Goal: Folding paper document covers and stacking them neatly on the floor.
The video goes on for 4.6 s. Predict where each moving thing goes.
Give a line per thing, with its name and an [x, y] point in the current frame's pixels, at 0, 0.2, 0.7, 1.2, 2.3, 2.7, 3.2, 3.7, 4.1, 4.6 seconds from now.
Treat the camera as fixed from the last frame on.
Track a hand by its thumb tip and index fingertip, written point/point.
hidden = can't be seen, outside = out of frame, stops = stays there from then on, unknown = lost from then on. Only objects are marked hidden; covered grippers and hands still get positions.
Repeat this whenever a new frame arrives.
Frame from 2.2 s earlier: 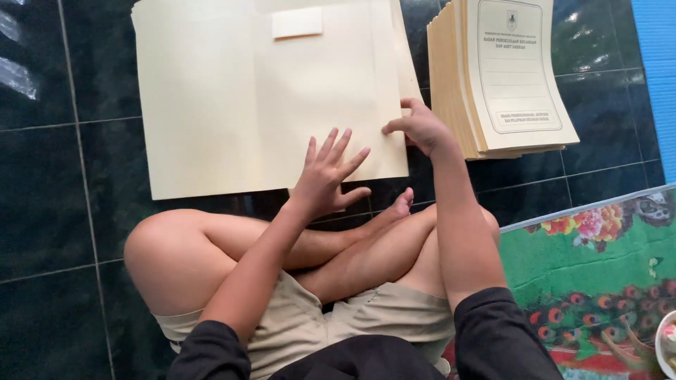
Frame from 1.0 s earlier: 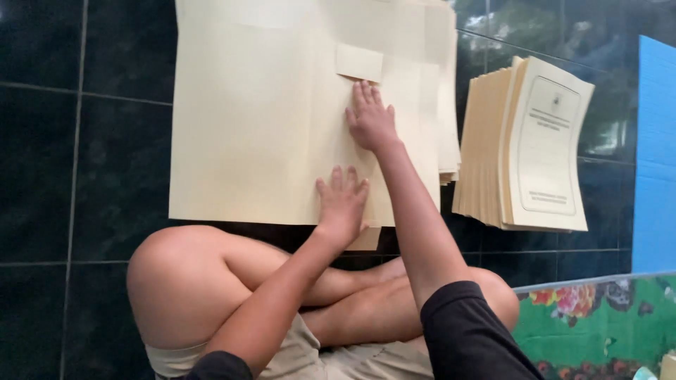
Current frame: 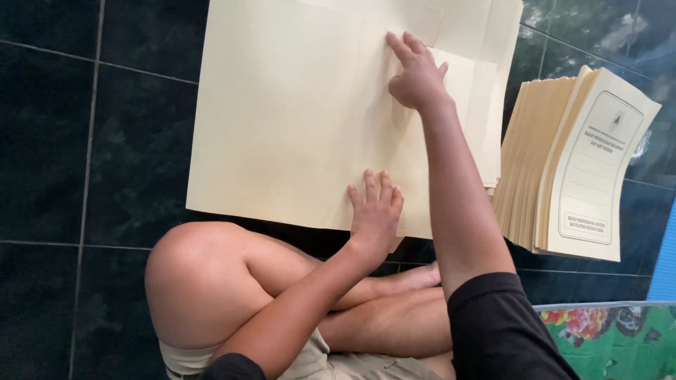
cream paper document cover: [338, 125] [340, 122] [339, 121] [338, 119] [338, 91] [340, 77] [345, 74] [322, 52] stops
cream paper document cover: [597, 167] [597, 167] [597, 167] [597, 167] [597, 167] [597, 167] [597, 167] [597, 167] [597, 167] [581, 177]
left hand: [387, 216]/[394, 186] [386, 219]/[394, 188] [380, 217]/[391, 186] [380, 218]/[392, 187] [343, 215]/[383, 175] [361, 193]/[371, 174] [373, 195]/[378, 171] [462, 222]/[468, 216] [542, 247]/[533, 246] [543, 245]/[527, 246]
right hand: [413, 88]/[392, 35] [405, 86]/[390, 32] [398, 79]/[429, 46] [406, 83]/[431, 50] [407, 224]/[427, 167] [416, 207]/[423, 163] [417, 221]/[427, 175] [575, 236]/[584, 212] outside [658, 264]/[651, 261]

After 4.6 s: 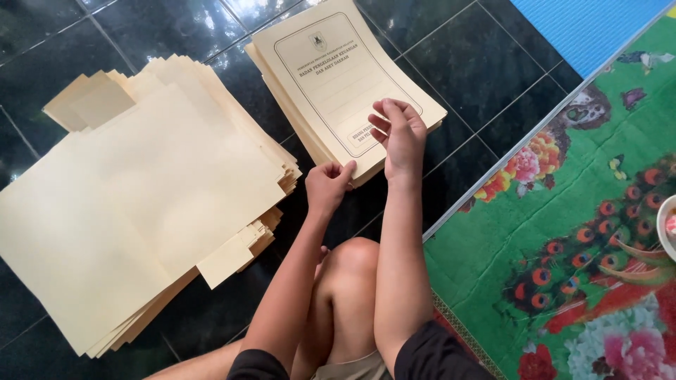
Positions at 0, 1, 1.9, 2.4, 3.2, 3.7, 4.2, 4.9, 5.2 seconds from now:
cream paper document cover: [343, 84] [218, 188] [180, 197] [142, 213] [148, 205] [153, 205] [152, 202] [158, 194] [135, 201]
left hand: [352, 166]/[346, 179] [168, 280]/[163, 266] [200, 300]/[153, 284] [188, 290]/[159, 281] [141, 296]/[170, 291] [152, 294]/[174, 285] [146, 293]/[146, 272] [154, 286]/[182, 279] [127, 306]/[160, 287]
right hand: [386, 101]/[384, 103] [235, 201]/[266, 175] [222, 221]/[240, 185] [137, 322]/[127, 290] [268, 187]/[282, 180] [277, 175]/[285, 164] [270, 176]/[281, 166] [235, 213]/[254, 179] [251, 209]/[262, 183]

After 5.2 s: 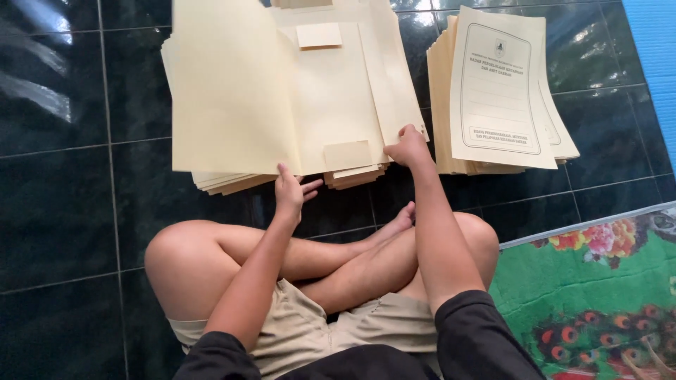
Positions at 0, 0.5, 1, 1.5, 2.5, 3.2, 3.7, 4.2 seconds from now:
cream paper document cover: [296, 95] [289, 98] [273, 97] [298, 119] [305, 106] [295, 100] [298, 112] [297, 127]
left hand: [278, 162]/[290, 167] [335, 175]/[335, 178] [346, 179]/[354, 163] [367, 211]/[375, 208] [366, 204]/[366, 174] [360, 193]/[344, 152] [353, 194]/[368, 181] [379, 226]/[380, 185]
right hand: [386, 151]/[402, 137] [403, 147]/[402, 140] [374, 164]/[359, 145] [406, 118]/[401, 112] [392, 120]/[396, 110] [395, 118]/[397, 112] [406, 111]/[410, 102] [394, 133]/[401, 121]

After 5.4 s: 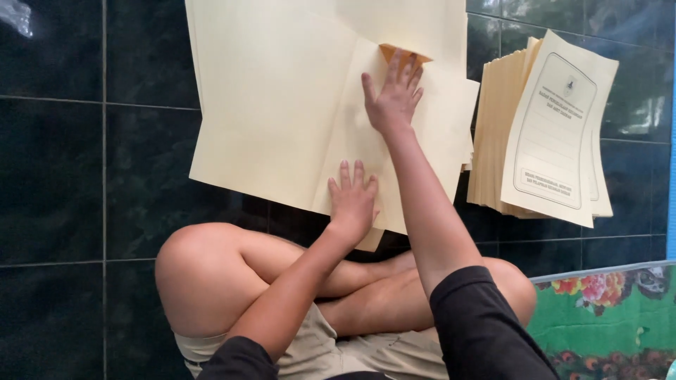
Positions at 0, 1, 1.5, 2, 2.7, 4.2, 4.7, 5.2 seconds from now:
cream paper document cover: [333, 125] [333, 127] [328, 122] [326, 110] [329, 98] [330, 86] [321, 79] [318, 71]
left hand: [375, 208]/[370, 175] [376, 205]/[370, 175] [376, 208]/[372, 177] [371, 215]/[370, 180] [364, 215]/[360, 186] [355, 208]/[366, 167] [369, 178]/[365, 149] [351, 182]/[364, 164]
right hand: [365, 75]/[401, 50] [361, 86]/[398, 56] [401, 97]/[435, 82] [412, 147]/[439, 128] [448, 191]/[462, 171] [485, 151]/[486, 136] [460, 168]/[477, 144] [424, 178]/[433, 156]

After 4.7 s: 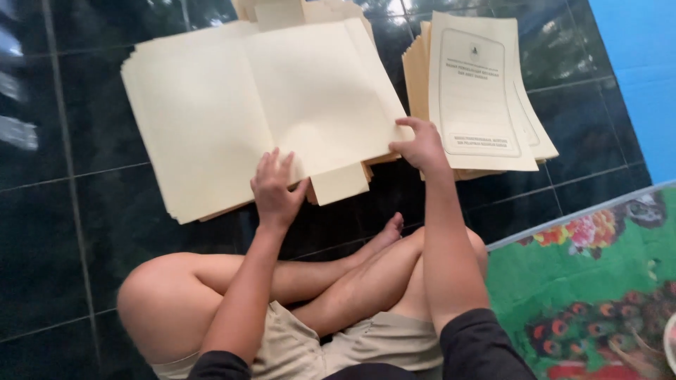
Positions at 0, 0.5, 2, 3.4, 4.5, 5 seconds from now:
cream paper document cover: [266, 114] [264, 109] [261, 102] [243, 106] stops
cream paper document cover: [477, 92] [477, 92] [477, 92] [483, 96] [316, 113] [313, 125]
left hand: [307, 180]/[293, 155] [296, 190]/[304, 171] [327, 197]/[309, 192] [446, 138]/[436, 122] [268, 185]/[257, 167] [326, 209]/[266, 162]
right hand: [388, 149]/[398, 124] [362, 167]/[367, 146] [366, 190]/[369, 182] [533, 111]/[528, 108] [363, 155]/[381, 124] [369, 159]/[389, 145]

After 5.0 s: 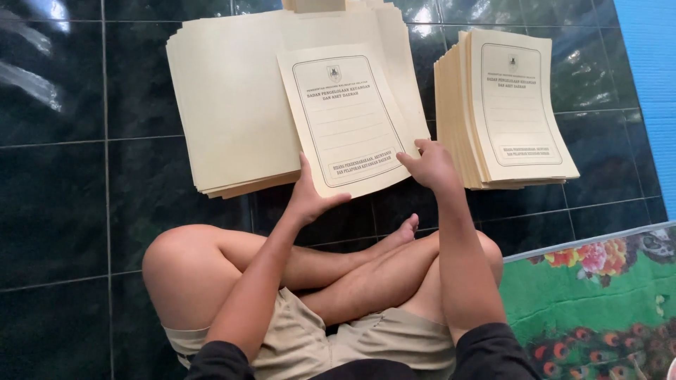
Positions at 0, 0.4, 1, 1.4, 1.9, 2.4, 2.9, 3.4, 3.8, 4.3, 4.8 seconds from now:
cream paper document cover: [346, 119] [344, 114] [314, 114] [309, 113] [302, 118] [303, 117] [299, 114] stops
left hand: [358, 196]/[302, 148] [343, 203]/[301, 150] [296, 161]/[309, 192] [289, 165]/[338, 188] [341, 198]/[328, 170] [340, 200]/[331, 173] [347, 191]/[344, 187] [343, 192]/[344, 188] [341, 194]/[342, 185] stops
right hand: [400, 156]/[419, 145] [403, 149]/[413, 128] [356, 162]/[361, 143] [357, 176]/[361, 151] [363, 205]/[363, 200] [363, 218]/[361, 195] [345, 190]/[353, 184] [359, 186]/[367, 173] [395, 167]/[388, 158] [422, 157]/[427, 141] [416, 151]/[426, 144]

